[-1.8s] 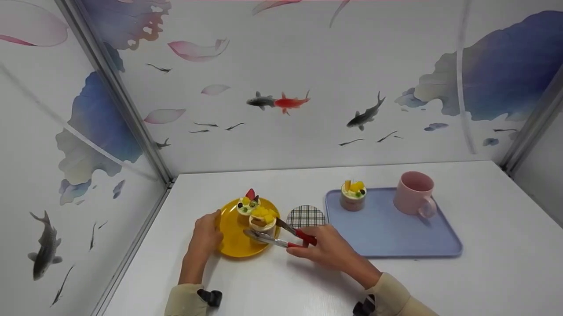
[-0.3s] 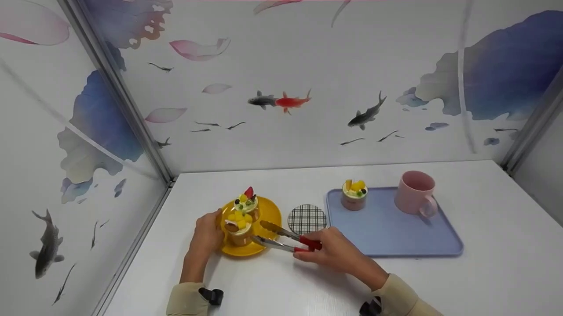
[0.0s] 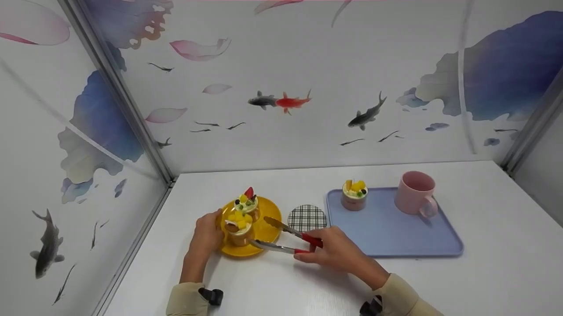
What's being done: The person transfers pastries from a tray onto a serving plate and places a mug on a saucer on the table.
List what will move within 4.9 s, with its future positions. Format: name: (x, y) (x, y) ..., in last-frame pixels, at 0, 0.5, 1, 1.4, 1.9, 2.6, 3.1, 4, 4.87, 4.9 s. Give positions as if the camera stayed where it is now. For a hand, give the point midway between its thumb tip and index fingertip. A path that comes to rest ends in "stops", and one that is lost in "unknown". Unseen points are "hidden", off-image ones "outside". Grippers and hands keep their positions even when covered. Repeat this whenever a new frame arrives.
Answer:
metal tongs with red handles: (296, 242) (301, 232) (312, 229) (324, 226) (335, 220) (351, 210) (363, 201) (373, 200) (376, 206) (376, 206)
right hand: (302, 253) (306, 241) (315, 236) (327, 234) (340, 224) (354, 215) (366, 206) (378, 207) (379, 216) (379, 216)

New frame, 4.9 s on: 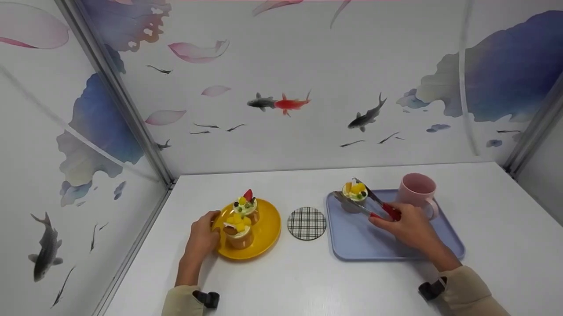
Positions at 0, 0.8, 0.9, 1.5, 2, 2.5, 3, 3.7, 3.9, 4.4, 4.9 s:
metal tongs with red handles: (376, 209) (376, 213) (376, 213) (376, 212) (373, 211) (367, 214) (359, 216) (348, 222) (344, 224) (335, 227) (327, 230)
pastry topped with yellow fruit and berries: (355, 197) (354, 196) (354, 196) (353, 195) (350, 195) (343, 197) (334, 199) (322, 204) (318, 206) (308, 209) (300, 213)
right hand: (379, 219) (380, 222) (380, 222) (379, 221) (377, 221) (370, 222) (361, 226) (349, 228) (346, 230) (337, 232) (330, 234)

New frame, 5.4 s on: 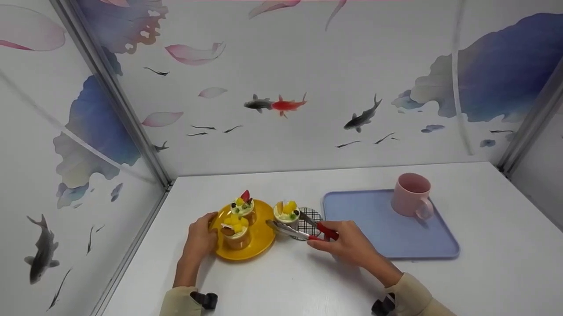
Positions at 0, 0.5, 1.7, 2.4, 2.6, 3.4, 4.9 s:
metal tongs with red handles: (313, 232) (305, 233) (293, 231) (301, 233) (301, 233) (307, 229) (358, 231)
pastry topped with yellow fruit and berries: (287, 216) (278, 217) (261, 215) (255, 214) stops
pastry topped with a strawberry: (244, 208) (244, 208) (237, 207) (228, 208) stops
right hand: (315, 235) (306, 239) (295, 238) (303, 241) (302, 241) (310, 236) (359, 235)

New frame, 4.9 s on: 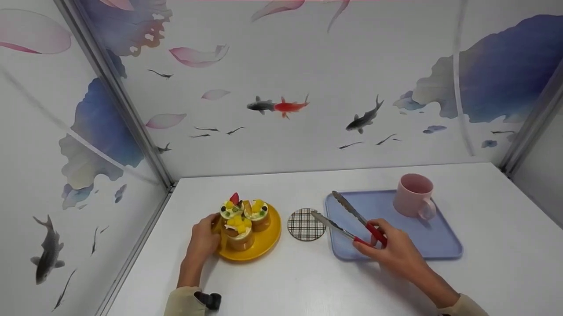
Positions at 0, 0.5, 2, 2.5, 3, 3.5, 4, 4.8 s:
metal tongs with red handles: (361, 232) (380, 239) (429, 254) (434, 258) (433, 266) stops
left hand: (223, 224) (223, 224) (224, 224) (223, 224) (224, 225) (223, 225) (221, 209) (261, 204)
right hand: (362, 236) (380, 241) (430, 256) (437, 261) (435, 270) (435, 269) (439, 236) (432, 206)

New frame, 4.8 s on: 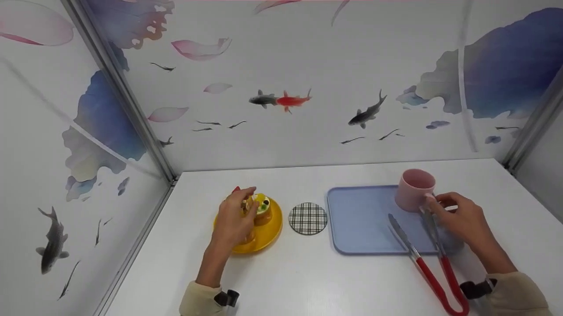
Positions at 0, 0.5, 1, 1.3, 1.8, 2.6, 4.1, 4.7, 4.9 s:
pink mug: (415, 190) (415, 190) (415, 190) (415, 190) (416, 190) (415, 190) (409, 178) (381, 185) (370, 189)
left hand: (263, 197) (291, 214) (303, 222) (308, 223) (307, 227) stops
right hand: (434, 201) (430, 201) (432, 200) (431, 201) (432, 199) (436, 197) (432, 189) (402, 197) (391, 200)

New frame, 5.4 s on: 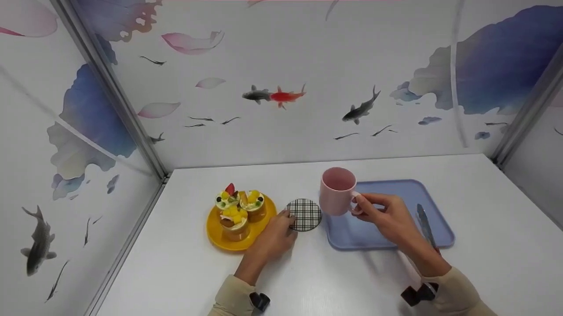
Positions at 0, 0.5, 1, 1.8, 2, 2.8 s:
pink mug: (337, 191) (322, 194) (313, 197) (306, 199) stops
right hand: (357, 201) (340, 203) (331, 205) (321, 205) (319, 206) (318, 210)

